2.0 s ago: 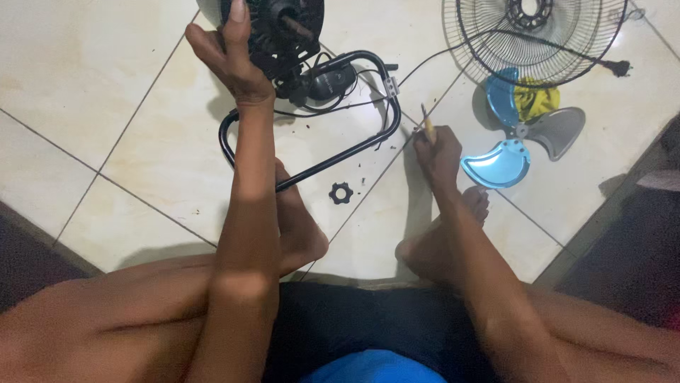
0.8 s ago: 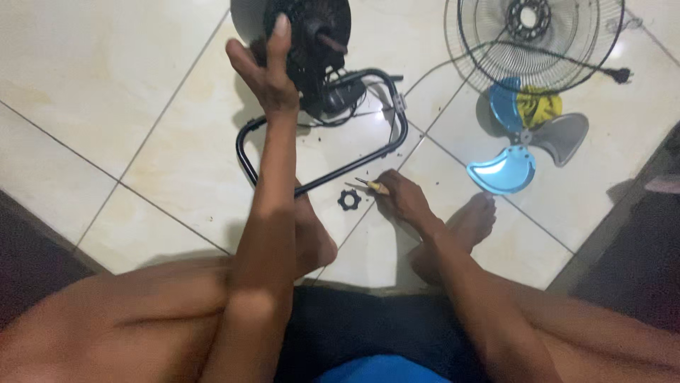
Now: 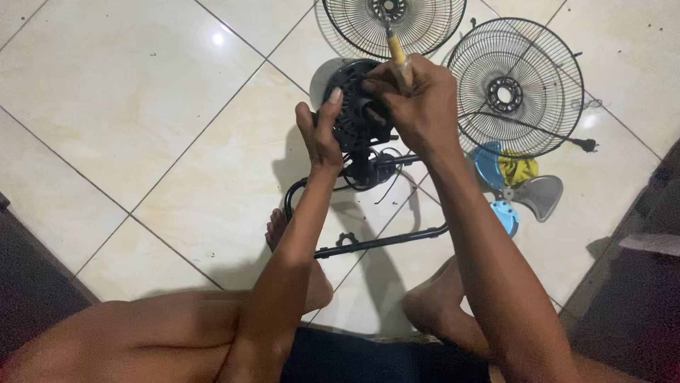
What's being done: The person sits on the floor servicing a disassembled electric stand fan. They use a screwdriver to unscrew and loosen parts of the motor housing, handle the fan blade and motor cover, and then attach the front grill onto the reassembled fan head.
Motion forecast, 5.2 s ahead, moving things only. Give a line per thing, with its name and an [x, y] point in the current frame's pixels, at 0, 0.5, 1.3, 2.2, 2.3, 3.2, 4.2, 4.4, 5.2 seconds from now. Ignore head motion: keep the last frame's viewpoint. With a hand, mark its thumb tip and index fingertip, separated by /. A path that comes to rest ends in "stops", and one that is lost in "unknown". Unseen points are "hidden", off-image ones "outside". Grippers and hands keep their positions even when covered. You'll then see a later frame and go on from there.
black fan motor on tubular stand: [356, 112] [371, 112] [378, 118] [379, 115] [380, 115] [385, 116] [387, 115] [388, 115] [394, 117]
screwdriver with clear and yellow handle: [401, 62] [400, 98] [416, 69] [419, 112] [418, 111] [425, 110] [424, 114] [424, 114] hidden
left hand: [331, 101]/[337, 97] [353, 101]/[349, 102] [368, 100]/[356, 108] [355, 98]/[349, 105] [356, 100]/[349, 109] [360, 101]/[352, 110] [364, 99]/[355, 111] [362, 98]/[362, 104] [373, 101]/[363, 107]
right hand: [375, 86]/[374, 75] [383, 103]/[379, 84] [395, 95]/[401, 86] [420, 124]/[425, 110] [419, 123]/[427, 111] [426, 127]/[434, 109] [427, 130]/[429, 113] [429, 134]/[428, 112] [462, 134]/[415, 90]

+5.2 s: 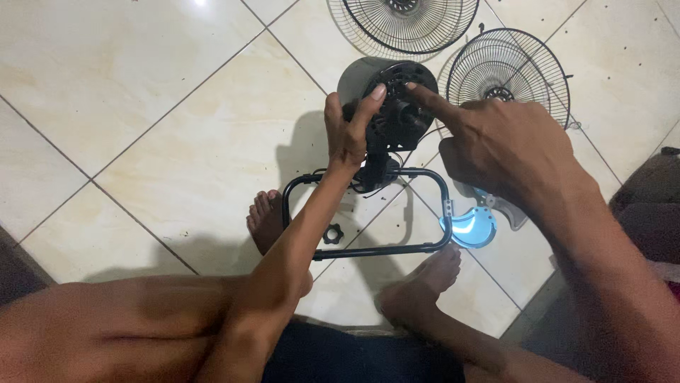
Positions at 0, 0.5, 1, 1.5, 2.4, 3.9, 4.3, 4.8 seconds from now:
screwdriver with clear and yellow handle: hidden hidden hidden hidden [446, 120] [439, 107] stops
right hand: [464, 140]/[423, 87] [463, 146]/[431, 92] [461, 148]/[435, 93] [499, 154]/[488, 102] [445, 137]/[443, 118] [447, 130]/[438, 109] [454, 138]/[446, 116] [449, 136]/[440, 116]

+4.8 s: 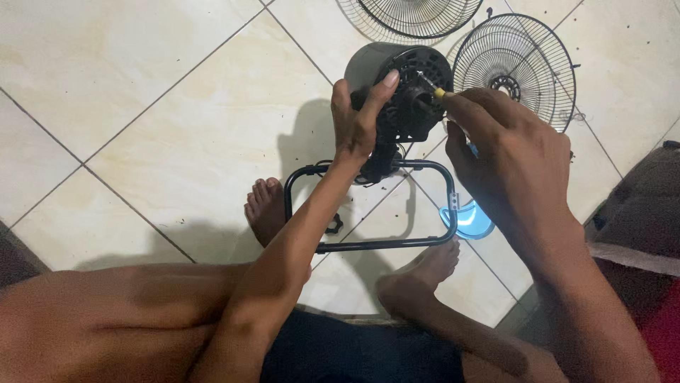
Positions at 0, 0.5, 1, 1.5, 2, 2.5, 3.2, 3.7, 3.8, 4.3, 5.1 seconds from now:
black fan motor on tubular stand: [405, 102] [403, 103] [395, 101] [394, 99] [396, 100] [397, 100] [394, 100] stops
screwdriver with clear and yellow handle: [446, 99] [455, 103] [452, 81] [451, 83] [452, 86] [452, 87] [445, 89] stops
left hand: [390, 81]/[369, 87] [393, 81]/[371, 84] [376, 79]/[362, 90] [375, 78]/[361, 87] [376, 80]/[359, 87] [379, 79]/[364, 85] [375, 84]/[363, 90] [374, 81]/[357, 88] [374, 83]/[360, 87] [376, 85]/[359, 86] [380, 88]/[357, 95]
right hand: [454, 127]/[446, 106] [475, 139]/[490, 98] [476, 100]/[506, 75] [476, 105]/[488, 91] [465, 107]/[490, 93] [457, 101]/[486, 87] [467, 103]/[483, 71] [451, 114]/[492, 86] [452, 124]/[501, 115] [453, 123]/[505, 117] [467, 119]/[501, 107]

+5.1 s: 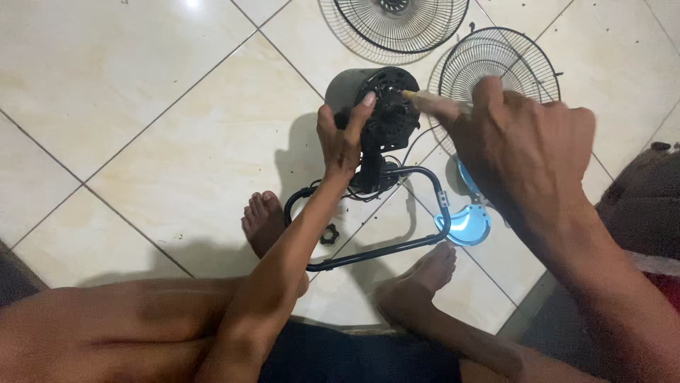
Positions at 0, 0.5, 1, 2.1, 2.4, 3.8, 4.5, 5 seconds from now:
screwdriver with clear and yellow handle: [429, 103] [425, 107] [433, 111] [432, 119] [432, 115] [448, 122] [434, 118] [440, 127]
left hand: [370, 100]/[349, 109] [369, 100]/[346, 109] [383, 110]/[359, 115] [379, 108]/[355, 117] [382, 114]/[361, 117] [391, 123]/[370, 122] [384, 121]/[353, 118] [384, 127]/[348, 115]
right hand: [454, 126]/[485, 114] [443, 142]/[464, 113] [442, 129]/[454, 106] [429, 133]/[442, 102] [435, 128]/[448, 134] [453, 144]/[463, 102] [443, 139]/[453, 132] [436, 140]/[443, 112]

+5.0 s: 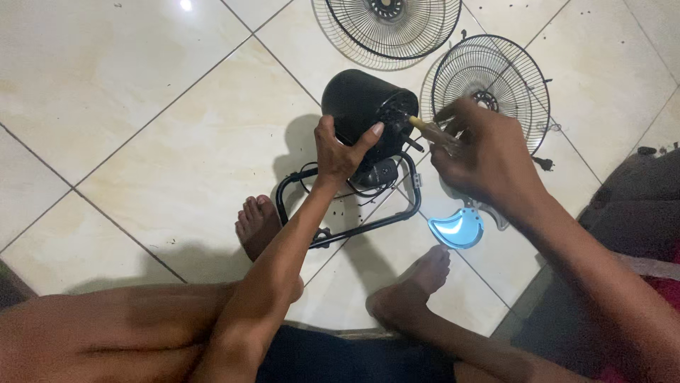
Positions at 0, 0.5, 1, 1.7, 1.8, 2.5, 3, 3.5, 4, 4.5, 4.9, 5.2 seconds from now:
black fan motor on tubular stand: [370, 115] [367, 115] [359, 116] [350, 111] [349, 109] [323, 102] [327, 105] [325, 104] [321, 101] [326, 109] stops
screwdriver with clear and yellow handle: [433, 132] [424, 133] [414, 129] [435, 124] [438, 145] [441, 199] [361, 204] [353, 203] [380, 165] [368, 139] [365, 143] [376, 147]
left hand: [378, 132]/[343, 119] [373, 133]/[346, 125] [366, 135]/[332, 121] [343, 118]/[316, 117] [338, 118]/[316, 119] [292, 99]/[279, 102] [301, 98]/[282, 107] [310, 98]/[296, 99] [297, 96]/[297, 95] [306, 107]/[302, 104] [312, 111]/[305, 112] [314, 110]/[307, 112]
right hand: [429, 144]/[437, 117] [426, 137]/[431, 133] [417, 131]/[421, 141] [441, 142]/[433, 124] [433, 153]/[434, 144] [427, 194]/[430, 196] [375, 205]/[371, 202] [363, 205]/[365, 203] [359, 173]/[361, 163] [345, 136]/[348, 131] [342, 140]/[349, 131] [352, 147]/[359, 135]

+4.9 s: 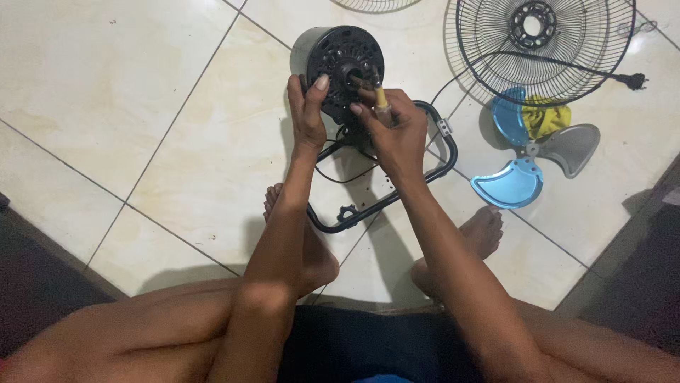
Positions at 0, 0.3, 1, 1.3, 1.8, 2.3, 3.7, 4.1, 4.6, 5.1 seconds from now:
black fan motor on tubular stand: [342, 77] [343, 75] [347, 74] [348, 74] [354, 77] [362, 76] [359, 78] [359, 77] [359, 76] [366, 77]
screwdriver with clear and yellow handle: [382, 105] [396, 107] [396, 131] [392, 129] [392, 127] [399, 125] [407, 130] [404, 132] [404, 130] [389, 164]
left hand: [321, 80]/[317, 83] [323, 79]/[319, 82] [328, 79]/[325, 74] [328, 80]/[325, 72] [338, 87]/[332, 77] [350, 89]/[336, 74] [348, 93]/[338, 80] [348, 90]/[336, 81] [349, 89]/[334, 80] [357, 90]/[341, 79]
right hand: [356, 108]/[363, 95] [369, 113]/[376, 97] [397, 142]/[400, 120] [393, 141]/[395, 120] [400, 150]/[397, 116] [399, 143]/[420, 126] [411, 158]/[451, 155] [405, 161]/[450, 159] [419, 148]/[451, 156] [422, 144]/[438, 132]

